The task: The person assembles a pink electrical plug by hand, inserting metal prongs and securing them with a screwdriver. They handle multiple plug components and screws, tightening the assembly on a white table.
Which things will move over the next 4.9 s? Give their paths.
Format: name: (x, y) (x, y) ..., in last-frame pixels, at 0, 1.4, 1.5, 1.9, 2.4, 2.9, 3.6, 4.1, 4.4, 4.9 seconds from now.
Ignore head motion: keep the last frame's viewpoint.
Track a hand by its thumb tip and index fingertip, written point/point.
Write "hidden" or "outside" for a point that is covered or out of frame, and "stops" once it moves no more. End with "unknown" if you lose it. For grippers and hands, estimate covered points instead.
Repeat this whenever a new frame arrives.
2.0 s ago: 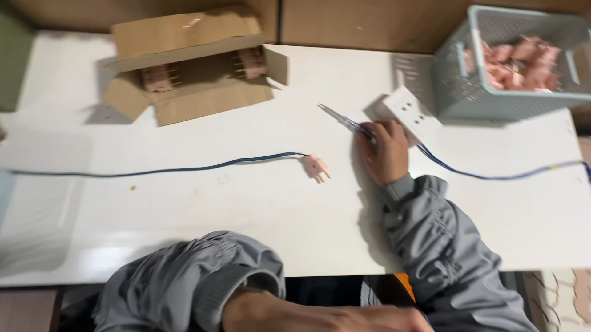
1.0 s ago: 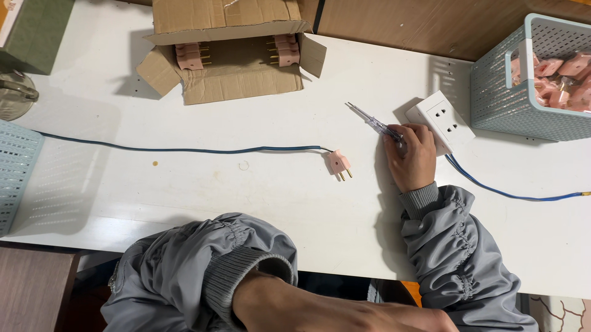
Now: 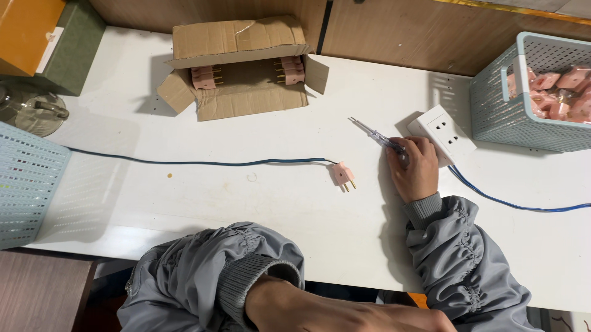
clear-handled screwdriver: (378, 137) (386, 136) (391, 133) (378, 137) (394, 141) (402, 155) (380, 166) (379, 168) (373, 167) (366, 162)
left hand: outside (379, 299)/(401, 320) (397, 252)/(420, 278) (328, 168)/(333, 148) (340, 177)/(343, 169) (342, 175)/(343, 165) (344, 174)/(346, 159) (342, 173)/(344, 164) (345, 172)/(343, 167) (345, 174)/(343, 170)
right hand: (390, 148)/(394, 141) (394, 145)/(401, 139) (402, 144)/(404, 139) (387, 147)/(393, 140) (399, 145)/(406, 136) (413, 155)/(417, 145) (385, 170)/(397, 164) (381, 172)/(397, 168) (370, 171)/(388, 161) (368, 163)/(373, 155)

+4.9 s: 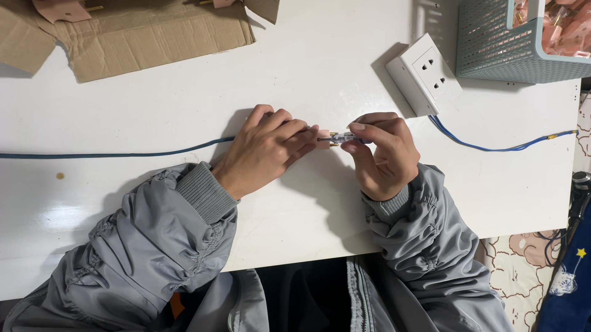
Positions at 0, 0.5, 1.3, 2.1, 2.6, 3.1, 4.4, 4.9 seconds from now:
clear-handled screwdriver: (346, 138) (350, 138) (355, 140) (363, 138) (360, 142) (371, 82) (345, 83) (345, 83)
pink plug body: (321, 139) (324, 142) (328, 142) (336, 147) (336, 148) (328, 148) stops
dark blue cable: (105, 156) (107, 158) (110, 161) (114, 164) (114, 167) (112, 169) (110, 175) (108, 181)
left hand: (316, 146)/(313, 140) (317, 148)/(313, 138) (316, 147)/(312, 140) (320, 149)/(315, 138) (314, 150)/(314, 137) (308, 149)/(316, 131) (306, 150)/(319, 109) (301, 147)/(320, 114)
right hand: (347, 138)/(354, 126) (364, 142)/(355, 121) (370, 146)/(360, 119) (374, 143)/(372, 111) (371, 145)/(362, 121) (385, 96)/(388, 91) (311, 154)/(315, 132) (297, 143)/(318, 115)

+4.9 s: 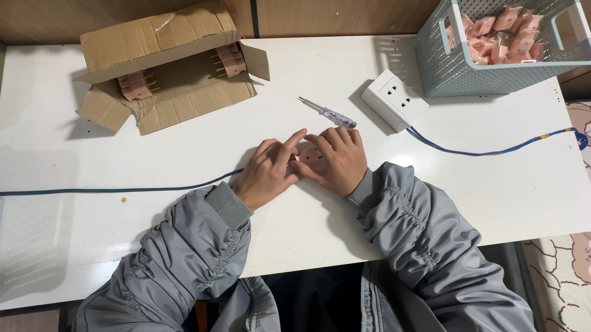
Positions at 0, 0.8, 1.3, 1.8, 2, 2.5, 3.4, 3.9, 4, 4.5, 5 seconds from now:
pink plug body: (309, 157) (303, 152) (303, 148) (303, 153) (301, 149) (296, 146) (257, 115) (259, 117) (260, 117) (276, 128) (302, 157)
dark blue cable: (157, 189) (156, 192) (158, 175) (158, 172) (158, 172) (157, 174) (145, 178) (142, 181) (142, 179) (148, 178) (156, 180)
left hand: (299, 165)/(305, 133) (298, 161)/(297, 128) (296, 155)/(300, 140) (298, 159)/(304, 142) (295, 156)/(301, 134) (296, 153)/(296, 130) (261, 127)/(242, 107) (262, 128)/(243, 106) (263, 128)/(244, 106) (276, 138)/(258, 112) (290, 160)/(308, 146)
right hand: (294, 161)/(307, 137) (307, 161)/(305, 139) (308, 153)/(311, 145) (311, 145)/(320, 149) (311, 154)/(311, 133) (307, 162)/(306, 144) (313, 191)/(295, 161) (288, 170)/(274, 144) (281, 162)/(267, 136) (315, 131)/(308, 116) (296, 164)/(305, 141)

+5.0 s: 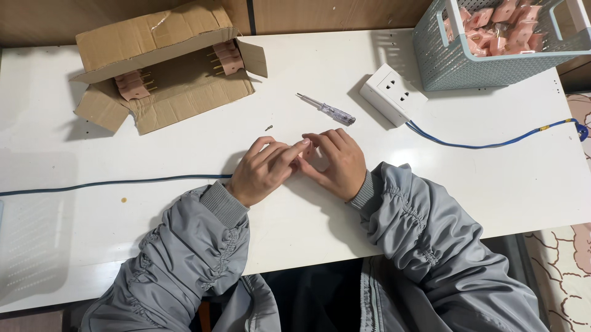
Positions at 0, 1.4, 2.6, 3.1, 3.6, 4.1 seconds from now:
left hand: (290, 156)/(308, 141) (294, 152)/(294, 136) (295, 160)/(298, 145) (295, 161)/(300, 142) (286, 148)/(294, 133) (303, 162)/(304, 141)
right hand: (297, 160)/(305, 137) (334, 142)/(339, 131) (312, 156)/(310, 137) (312, 152)/(313, 148) (316, 152)/(315, 150) (315, 156)/(314, 155)

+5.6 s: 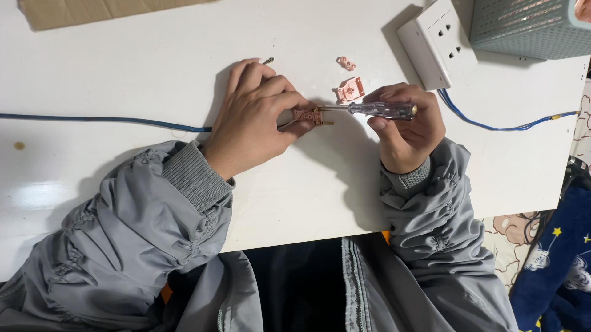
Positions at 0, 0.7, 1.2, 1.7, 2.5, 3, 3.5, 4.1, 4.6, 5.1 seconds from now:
clear-handled screwdriver: (369, 109) (368, 107) (365, 107) (363, 101) (353, 104) (349, 104) (353, 107) (365, 106) stops
dark blue cable: (106, 119) (109, 119) (107, 120) (102, 119) (91, 117) (85, 115) (76, 121) stops
right hand: (376, 116)/(394, 101) (370, 112)/(390, 98) (367, 111)/(387, 96) (364, 104)/(383, 79) (367, 115)/(373, 92) (371, 125)/(371, 103) (372, 123)/(377, 92) (382, 117)/(381, 81) (380, 116)/(381, 80) (373, 120)/(376, 85)

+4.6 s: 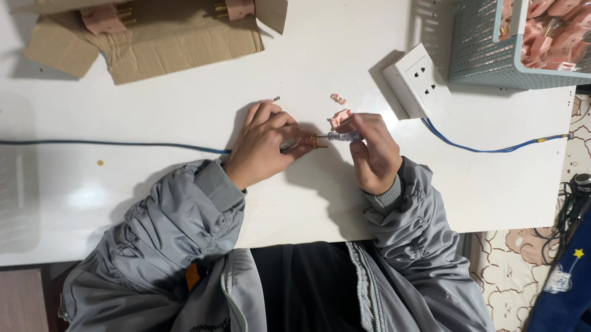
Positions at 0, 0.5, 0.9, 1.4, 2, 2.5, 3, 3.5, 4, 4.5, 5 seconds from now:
clear-handled screwdriver: (341, 136) (340, 138) (339, 141) (356, 133) (360, 81) stops
dark blue cable: (139, 144) (141, 142) (141, 143) (142, 143) (146, 145) (152, 144) (156, 144) (157, 144) (158, 145) (157, 145) (163, 144)
brass prong: (321, 147) (322, 146) (321, 146) (321, 146) (323, 135) (319, 131) (315, 127) (312, 123) (311, 128) (315, 133) (321, 130)
left hand: (310, 148)/(300, 139) (312, 148)/(303, 139) (309, 148)/(300, 139) (312, 146)/(307, 135) (315, 156)/(309, 127) (305, 143)/(297, 142) (305, 140)/(299, 141) (294, 126)/(293, 101) (289, 129)/(293, 112) (307, 134)/(311, 130) (312, 135)/(314, 129)
right hand: (354, 143)/(352, 118) (349, 146)/(349, 121) (345, 153)/(343, 127) (369, 137)/(370, 115) (372, 97)/(374, 81) (318, 137)/(315, 125) (317, 131)/(316, 125) (334, 119)/(333, 113) (316, 125)/(317, 114) (320, 134)/(320, 127) (358, 103)/(361, 88)

